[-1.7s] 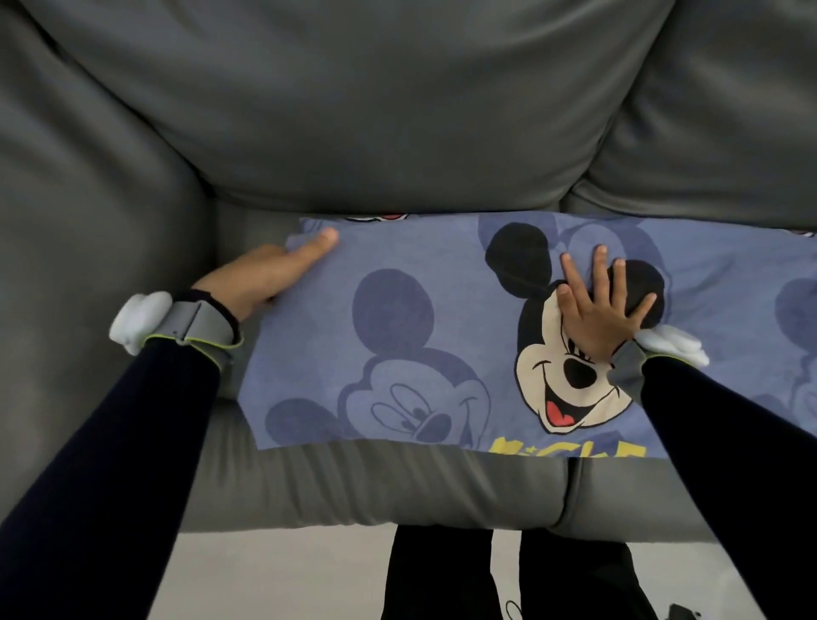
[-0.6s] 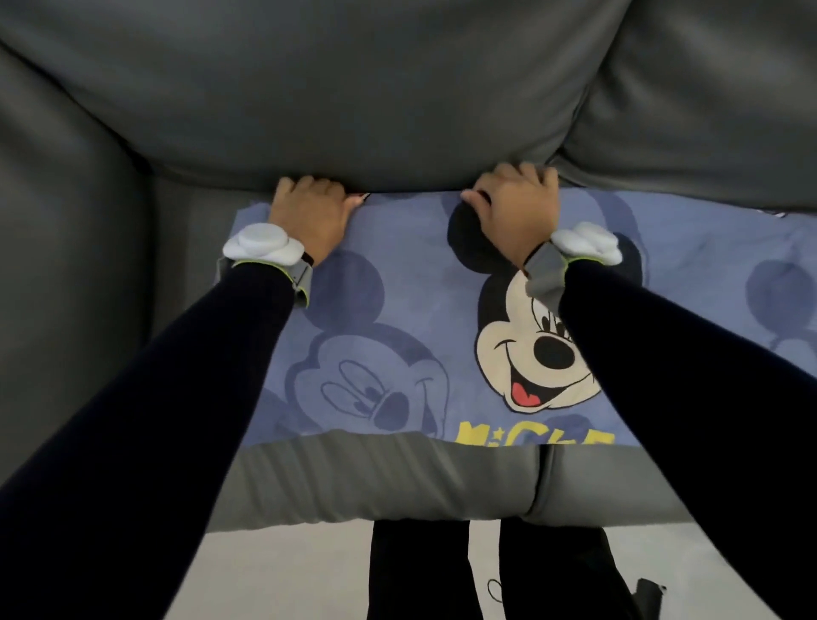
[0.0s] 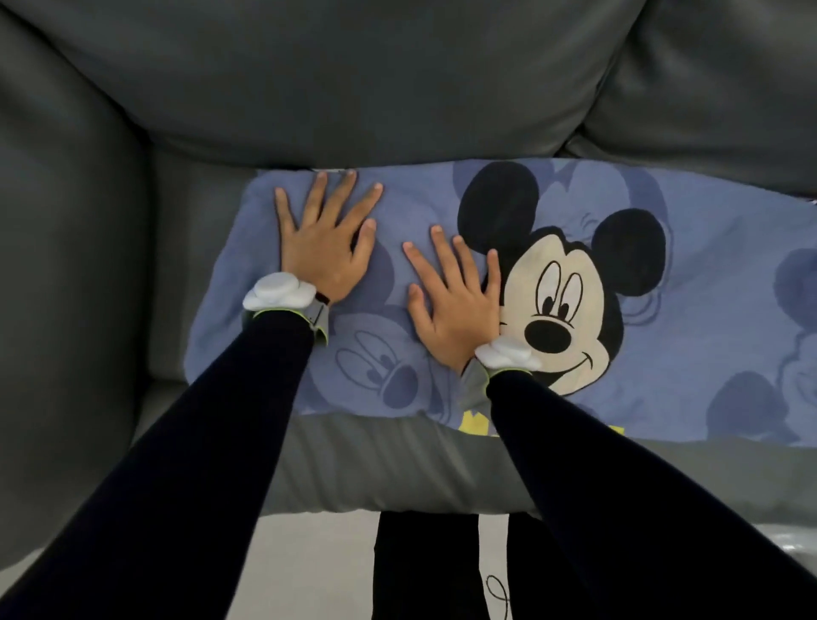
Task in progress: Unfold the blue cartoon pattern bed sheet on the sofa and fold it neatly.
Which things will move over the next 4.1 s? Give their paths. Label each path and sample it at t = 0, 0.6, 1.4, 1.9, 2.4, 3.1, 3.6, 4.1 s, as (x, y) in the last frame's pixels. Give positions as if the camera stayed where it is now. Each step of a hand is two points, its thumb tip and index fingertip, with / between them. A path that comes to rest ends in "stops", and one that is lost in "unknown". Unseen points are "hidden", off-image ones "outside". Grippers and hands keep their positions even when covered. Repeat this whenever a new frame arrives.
blue Mickey Mouse bed sheet: (523, 300) (516, 306) (699, 320) (709, 311) (702, 315) (699, 323) (690, 312) (731, 347)
left hand: (366, 226)/(371, 190) (275, 313)/(270, 315) (591, 386)/(585, 380) (599, 251)/(610, 201) (628, 140)/(601, 141) (630, 168)/(599, 163) (571, 150)/(576, 190) (626, 260)/(596, 224)
right hand: (416, 285)/(417, 244) (377, 341)/(381, 299) (547, 263)/(577, 265) (650, 265)/(638, 272) (542, 380)/(541, 356) (597, 405)/(605, 379) (579, 435)/(586, 396) (687, 492)/(652, 481)

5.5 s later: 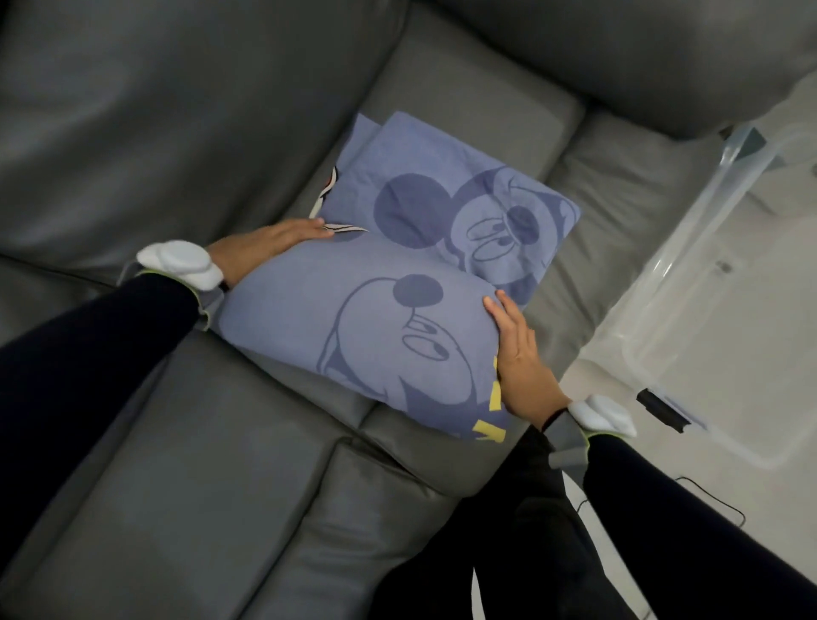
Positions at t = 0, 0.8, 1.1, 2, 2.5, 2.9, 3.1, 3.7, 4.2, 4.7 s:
blue Mickey Mouse bed sheet: (402, 281) (473, 172) (479, 180) (457, 167) (474, 161) (473, 169) (470, 168) (468, 167) (471, 175) (650, 329)
left hand: (308, 264)/(339, 232) (435, 111)/(447, 66) (465, 156)/(469, 119) (527, 163)/(508, 118) (516, 168)/(502, 116) (516, 175)/(501, 119) (512, 170)/(498, 116) (517, 179)/(498, 123) (363, 120)/(335, 173) (547, 274)/(525, 275)
right hand: (491, 345)/(481, 297) (529, 140)/(539, 105) (505, 159)/(509, 122) (621, 117)/(590, 155) (599, 212)/(567, 243) (578, 234)/(557, 254) (583, 213)/(543, 243) (594, 199)/(588, 196) (558, 156)/(580, 184) (724, 347)/(694, 330)

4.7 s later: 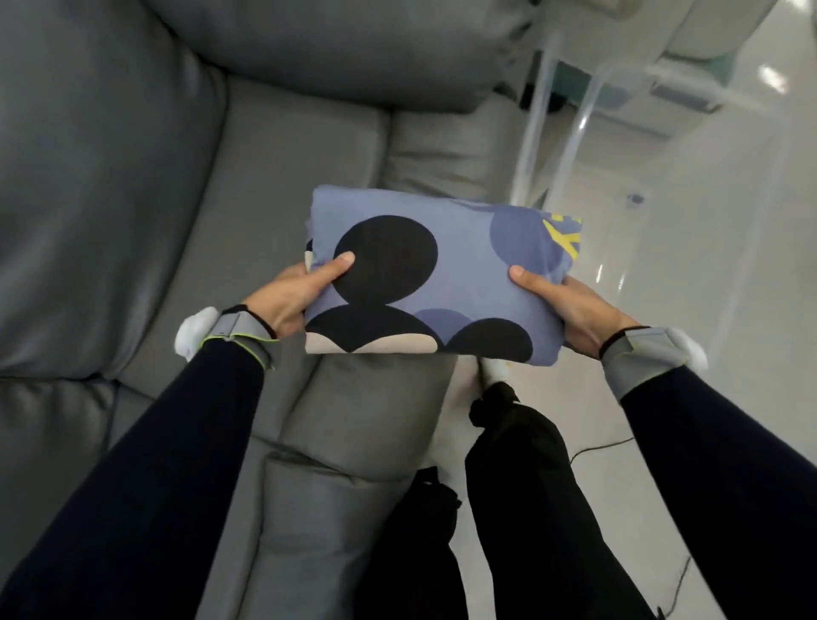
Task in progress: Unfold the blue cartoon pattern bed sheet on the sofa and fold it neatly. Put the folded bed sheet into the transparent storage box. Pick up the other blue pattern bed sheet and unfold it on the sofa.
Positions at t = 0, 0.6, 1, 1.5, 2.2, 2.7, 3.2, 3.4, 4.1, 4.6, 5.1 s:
blue Mickey Mouse bed sheet: (440, 275) (686, 276) (636, 260) (581, 278) (708, 186) hidden hidden hidden hidden hidden hidden
left hand: (350, 258)/(353, 265) (612, 239)/(594, 245) (575, 244)/(552, 247) (528, 266)/(515, 260) (560, 161)/(564, 154) outside unknown
right hand: (512, 269)/(511, 264) (731, 298)/(719, 298) (676, 284)/(671, 272) (618, 297)/(618, 300) (621, 160)/(598, 163) outside unknown

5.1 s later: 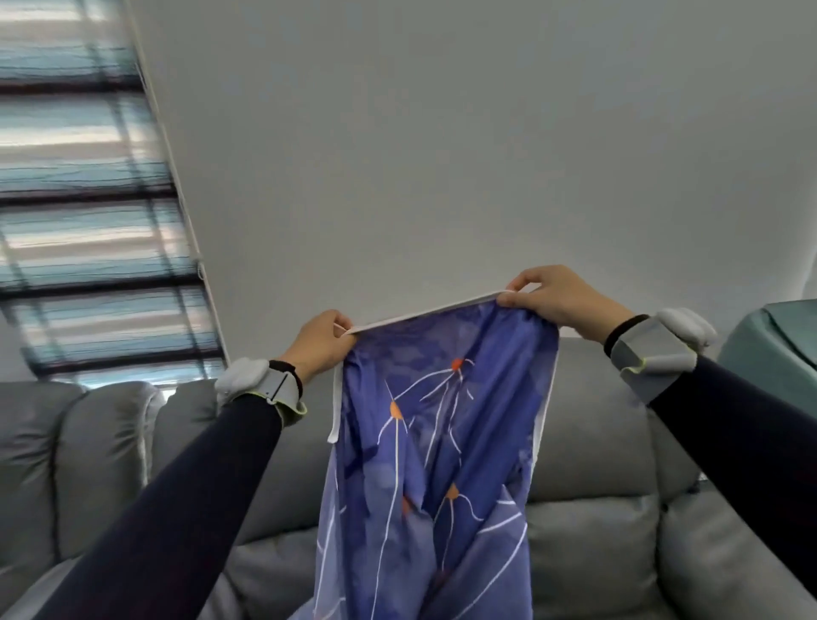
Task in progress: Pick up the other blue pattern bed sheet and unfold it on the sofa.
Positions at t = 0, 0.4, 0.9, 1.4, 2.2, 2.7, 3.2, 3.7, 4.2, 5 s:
blue bed sheet with orange pattern: (434, 467) (433, 474) (421, 494) (428, 441) (454, 505) (467, 544) (418, 551) (441, 531) (448, 561) (405, 611)
left hand: (355, 336)/(354, 334) (391, 306)/(398, 321) (440, 281)/(446, 284) (209, 238)/(210, 229) (397, 447)/(416, 446) (474, 503)/(470, 488) (416, 357)/(422, 364) (408, 429)/(387, 436) (424, 368)/(431, 384) (348, 401)/(382, 407)
right hand: (495, 298)/(506, 300) (500, 299)/(500, 302) (436, 362)/(448, 352) (533, 294)/(529, 269) (484, 217)/(499, 229) (516, 203)/(503, 200) (415, 393)/(412, 346) (459, 295)/(455, 301) (415, 416)/(416, 397) (408, 424)/(430, 439)

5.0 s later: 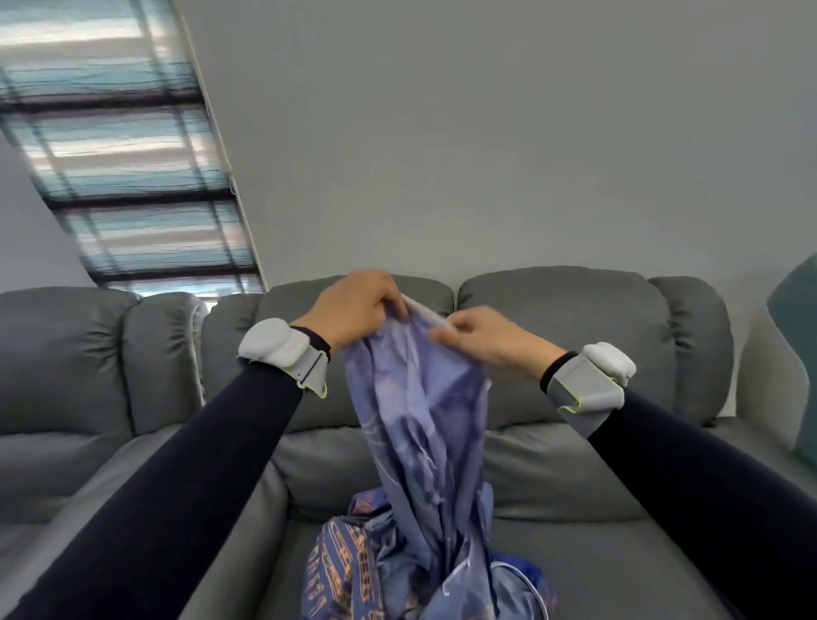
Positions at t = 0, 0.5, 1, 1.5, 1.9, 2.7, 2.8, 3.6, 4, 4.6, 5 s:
blue bed sheet with orange pattern: (421, 486) (426, 477) (395, 535) (404, 581) (411, 592) (413, 585) (420, 580) (530, 482) (431, 391) (394, 496) (424, 449)
left hand: (375, 308)/(407, 317) (343, 259)/(398, 262) (345, 378)/(373, 370) (397, 587)/(406, 593) outside (407, 557)/(407, 535) (421, 530)/(422, 510) (429, 475)/(436, 491) (302, 237)/(304, 261) (444, 414)/(432, 427) (418, 303)/(439, 314)
right hand: (432, 334)/(451, 349) (452, 363)/(449, 364) (420, 407)/(414, 398) (417, 553)/(412, 560) outside (439, 528)/(441, 536) (430, 517)/(446, 530) (577, 178)/(572, 187) (575, 159)/(581, 195) (431, 316)/(427, 300) (439, 268)/(421, 293)

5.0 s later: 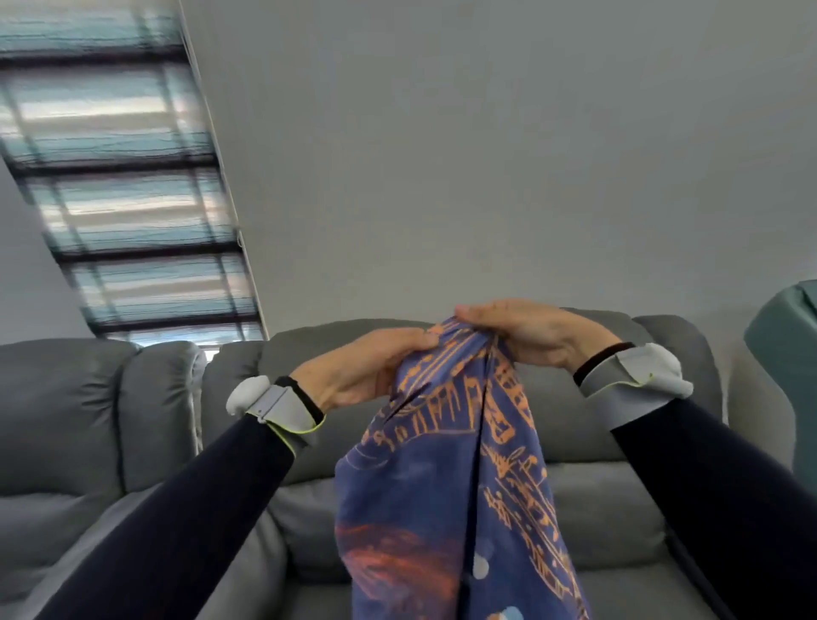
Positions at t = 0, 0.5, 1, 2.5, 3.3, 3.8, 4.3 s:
blue bed sheet with orange pattern: (453, 486) (486, 494) (492, 509) (472, 496) (447, 408) (486, 477) (496, 496)
left hand: (440, 347)/(458, 357) (501, 413)/(513, 427) (488, 462)/(484, 480) (440, 347)/(446, 343) (387, 238)/(375, 201) (456, 463)/(465, 449) (490, 475)/(480, 470)
right hand: (460, 316)/(442, 338) (471, 297)/(459, 299) (455, 353)/(435, 332) (451, 344)/(448, 329) (529, 265)/(524, 263) (503, 289)/(496, 286) (517, 293)/(509, 287)

